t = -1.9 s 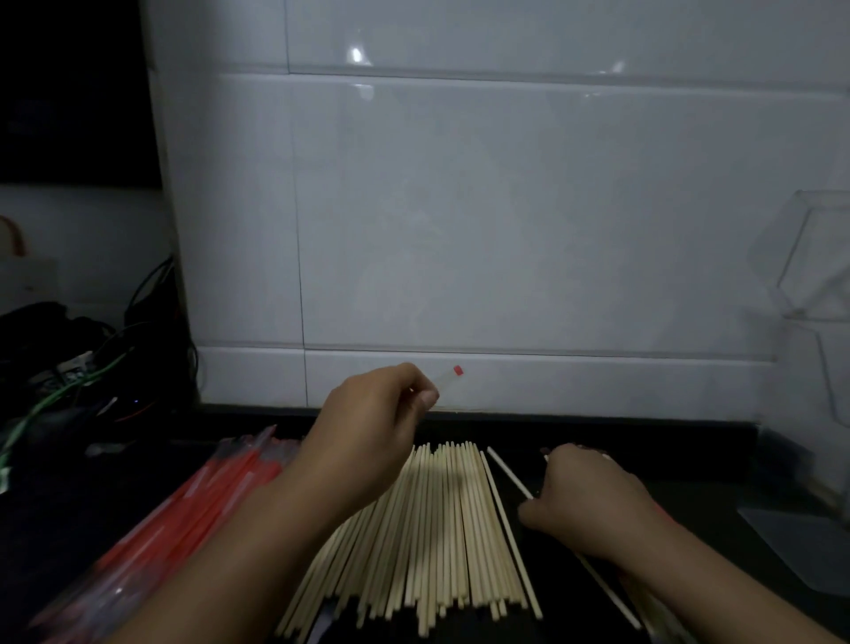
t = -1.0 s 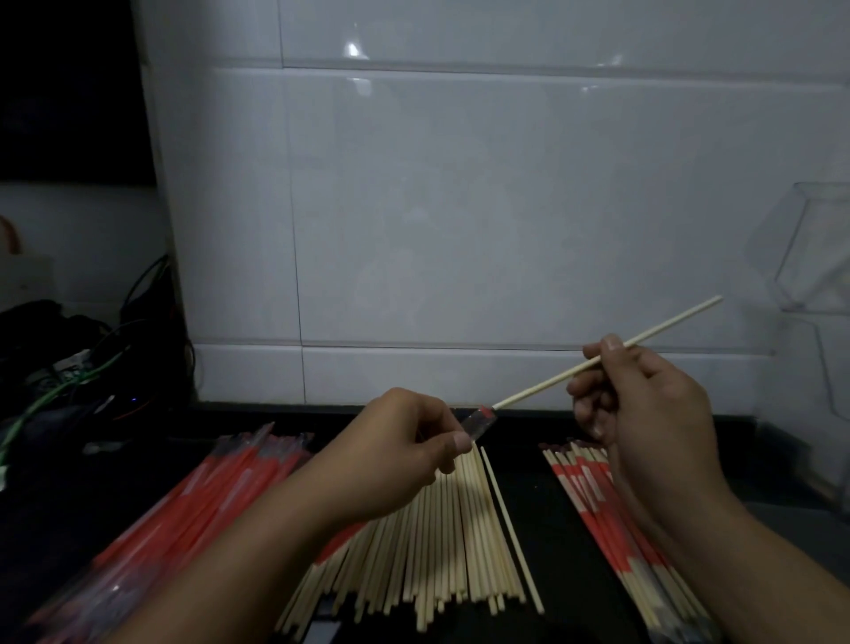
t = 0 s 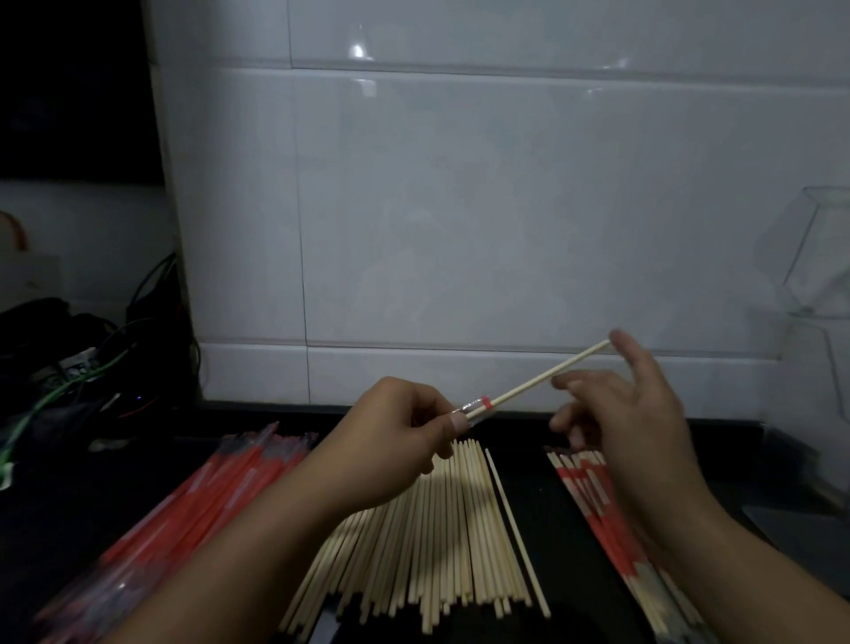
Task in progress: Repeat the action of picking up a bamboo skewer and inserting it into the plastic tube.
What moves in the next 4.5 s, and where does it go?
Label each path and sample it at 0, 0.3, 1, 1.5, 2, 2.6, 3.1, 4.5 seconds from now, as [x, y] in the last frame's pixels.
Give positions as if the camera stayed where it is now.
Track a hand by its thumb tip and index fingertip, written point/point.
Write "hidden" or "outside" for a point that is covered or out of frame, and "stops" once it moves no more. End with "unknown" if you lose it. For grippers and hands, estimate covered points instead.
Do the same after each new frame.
bamboo skewer: [511, 393] [404, 452] [403, 450] [404, 448] [409, 460] [411, 460] [412, 458] [462, 444]
bamboo skewer: [518, 534] [518, 534] [553, 536] [609, 352] [608, 362] [601, 367] [500, 407] [466, 446]
red and clear plastic sleeve: [396, 461] [397, 458] [398, 454] [396, 453] [404, 464] [408, 461] [409, 461] [465, 445]
left hand: [468, 413]/[469, 431] [461, 411]/[462, 428] [456, 409]/[460, 424] [460, 408]/[464, 422] [470, 419]/[473, 434] [474, 423]/[477, 437] [472, 420]/[476, 436] [485, 440]/[486, 444]
right hand: [571, 379]/[597, 323] [498, 450]/[477, 377] [525, 539]/[498, 495] [631, 332]/[605, 343] [651, 331]/[616, 350] [633, 336]/[601, 356] [554, 383]/[570, 338] [562, 380]/[541, 396]

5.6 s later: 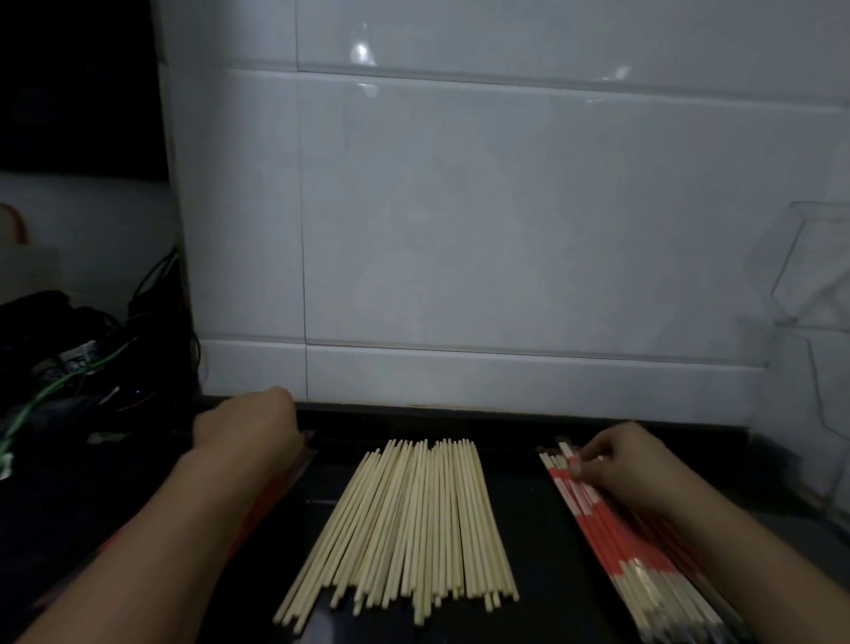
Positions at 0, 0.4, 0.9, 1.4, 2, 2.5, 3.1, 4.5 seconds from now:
bamboo skewer: hidden hidden [500, 527] [498, 495] [606, 361] [598, 367] [565, 375] [392, 464]
red and clear plastic sleeve: hidden [247, 491] [398, 463] [373, 473] [387, 483] [387, 485] [385, 493] [388, 469]
left hand: [314, 426]/[279, 429] [304, 432]/[282, 423] [477, 417]/[481, 408] [441, 364]/[457, 376] [471, 402]/[478, 418] [469, 404]/[480, 416] [471, 410]/[483, 420] [459, 389]/[469, 403]
right hand: [565, 467]/[576, 464] [545, 428]/[539, 436] [473, 504]/[466, 461] [488, 486]/[472, 468] [640, 331]/[609, 343] [635, 335]/[602, 347] [589, 350]/[561, 362] [481, 523]/[462, 455]

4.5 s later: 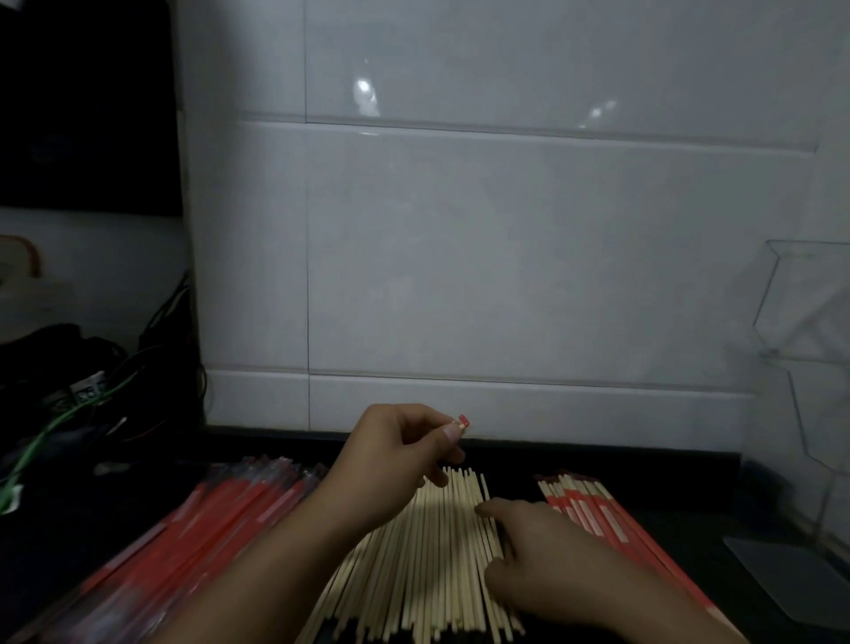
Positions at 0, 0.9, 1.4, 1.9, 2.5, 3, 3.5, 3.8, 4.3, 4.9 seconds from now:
bamboo skewer: [392, 495] [393, 492] [397, 498] [397, 501] [398, 502] [448, 492] [470, 483] [476, 478] [606, 519] [616, 557]
bamboo skewer: [499, 552] [587, 395] [584, 400] [491, 429] [401, 504] [451, 495] [472, 485] [478, 481] [610, 519] [620, 557]
red and clear plastic sleeve: [388, 501] [391, 497] [395, 502] [395, 504] [399, 504] [450, 494] [472, 484] [478, 480] [607, 519] [617, 557]
left hand: [456, 421]/[466, 434] [460, 434]/[473, 442] [463, 442]/[477, 447] [471, 441]/[479, 450] [474, 441]/[484, 451] [496, 471]/[499, 473] [490, 478]/[490, 481] [489, 467]/[487, 477] [442, 431]/[439, 442] [327, 481]/[312, 473]
right hand: [479, 554]/[460, 485] [642, 362]/[610, 374] [636, 368]/[607, 381] [543, 412]/[553, 362] [491, 445]/[486, 408] [539, 416]/[522, 439] [559, 406]/[541, 418] [558, 390]/[532, 401] [582, 433]/[588, 466] [570, 460]/[582, 477]

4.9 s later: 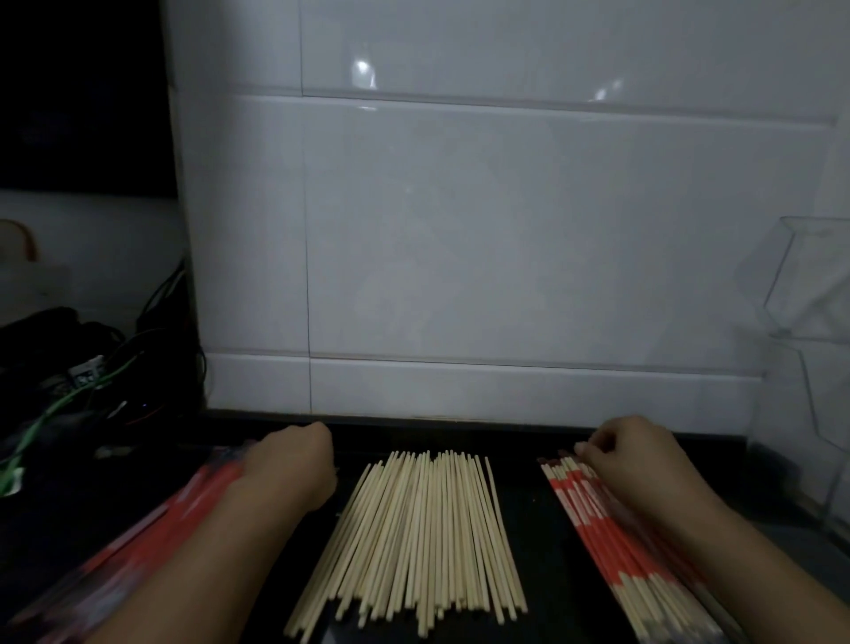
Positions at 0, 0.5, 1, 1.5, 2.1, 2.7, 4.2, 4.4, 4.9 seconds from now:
bamboo skewer: hidden [506, 536] [510, 535] [513, 528] [599, 366] [600, 375] [577, 375] [597, 367] [590, 370]
red and clear plastic sleeve: hidden hidden [271, 503] [418, 460] [385, 482] [410, 536] stops
left hand: [331, 464]/[316, 455] [334, 453]/[317, 463] [355, 438]/[327, 460] [416, 346]/[426, 349] [437, 371]/[447, 380] [478, 445]/[483, 457] [481, 442]/[492, 456] stops
right hand: [575, 443]/[587, 460] [474, 521]/[481, 505] [495, 523]/[498, 530] [492, 513]/[474, 480] [626, 345]/[598, 351] [632, 345]/[602, 357] [558, 385]/[551, 369] [572, 378]/[564, 363] [567, 382]/[559, 365]

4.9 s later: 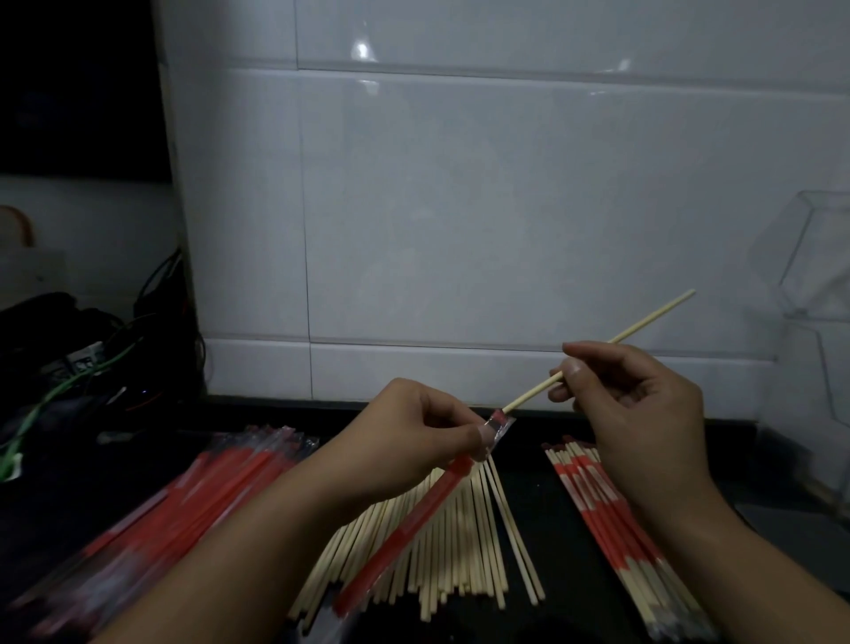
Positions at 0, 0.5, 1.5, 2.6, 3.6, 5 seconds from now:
bamboo skewer: [596, 352] [587, 358] [535, 392] [398, 482] [399, 492] [409, 501]
bamboo skewer: [509, 524] [509, 524] [509, 524] [514, 521] [609, 355] [484, 425]
red and clear plastic sleeve: [413, 523] [409, 524] [402, 504] [389, 493] [393, 498] [402, 508]
left hand: [489, 429]/[498, 445] [491, 431]/[499, 446] [486, 421]/[493, 440] [460, 394]/[468, 414] [478, 405]/[478, 423] [486, 423]/[490, 439]
right hand: [572, 364]/[564, 347] [564, 367]/[557, 352] [573, 367]/[650, 301] [500, 554]/[482, 490] [673, 318]/[638, 333] [560, 387]/[562, 331]

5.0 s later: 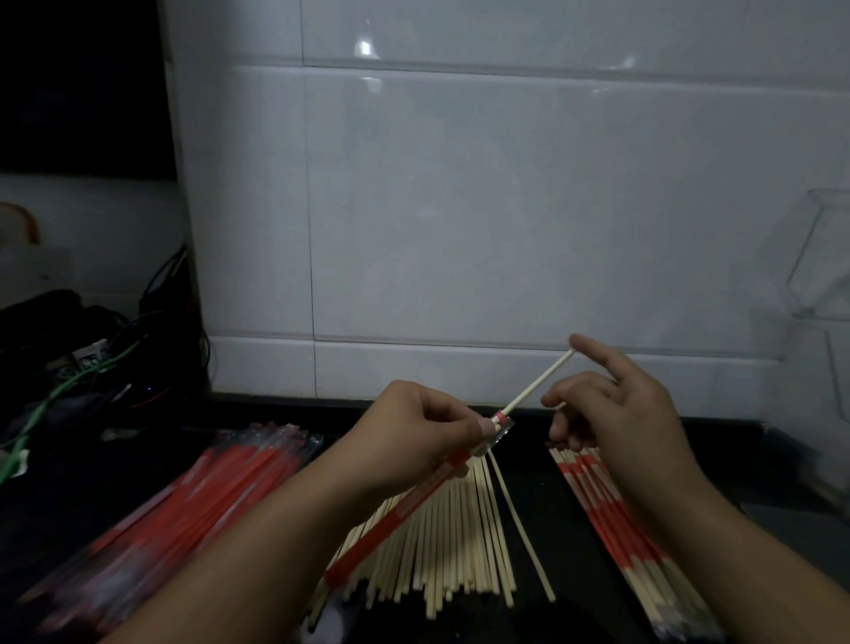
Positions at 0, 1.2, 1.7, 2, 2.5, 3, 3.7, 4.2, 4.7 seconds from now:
bamboo skewer: [414, 499] [504, 489] [482, 443] [488, 436] [476, 431] [613, 495] hidden hidden hidden
bamboo skewer: [490, 424] [509, 492] [486, 446] [491, 439] [480, 434] [618, 495] hidden hidden hidden
red and clear plastic sleeve: [408, 506] [506, 491] [485, 445] [490, 437] [478, 432] [616, 495] [633, 526] hidden hidden
bamboo skewer: [521, 523] [521, 523] [521, 523] [521, 523] [521, 523] [521, 523] [521, 523] [539, 527] [609, 351]
red and clear plastic sleeve: hidden hidden hidden hidden hidden hidden [290, 464] [413, 444] [397, 446]
left hand: [491, 421]/[495, 438] [502, 449]/[508, 459] [513, 443]/[506, 462] [507, 433]/[508, 450] [500, 406]/[503, 427] [387, 401]/[374, 418] [352, 397]/[334, 415] [481, 385]/[489, 390] [461, 384]/[472, 391]
right hand: [565, 386]/[567, 330] [586, 365]/[565, 393] [581, 358]/[562, 376] [585, 367]/[573, 377] [571, 351]/[540, 362] [578, 426]/[582, 437] [529, 448]/[528, 445] [515, 534]/[482, 491] [627, 330]/[601, 335]

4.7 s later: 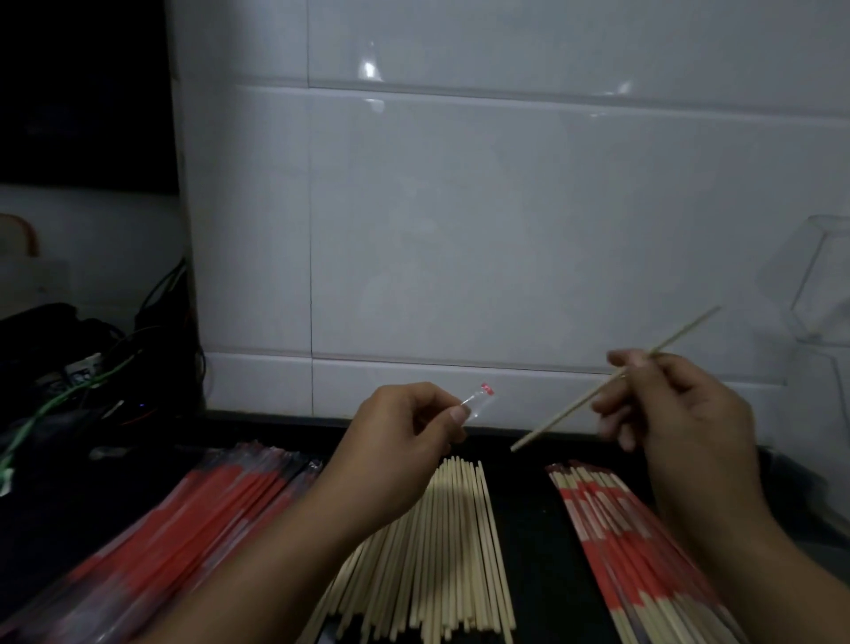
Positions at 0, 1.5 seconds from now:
bamboo skewer: [616, 378] [529, 420]
red and clear plastic sleeve: [396, 471] [417, 486]
left hand: [462, 408]/[474, 414] [491, 432]/[501, 436]
right hand: [633, 355]/[606, 360] [554, 401]/[530, 391]

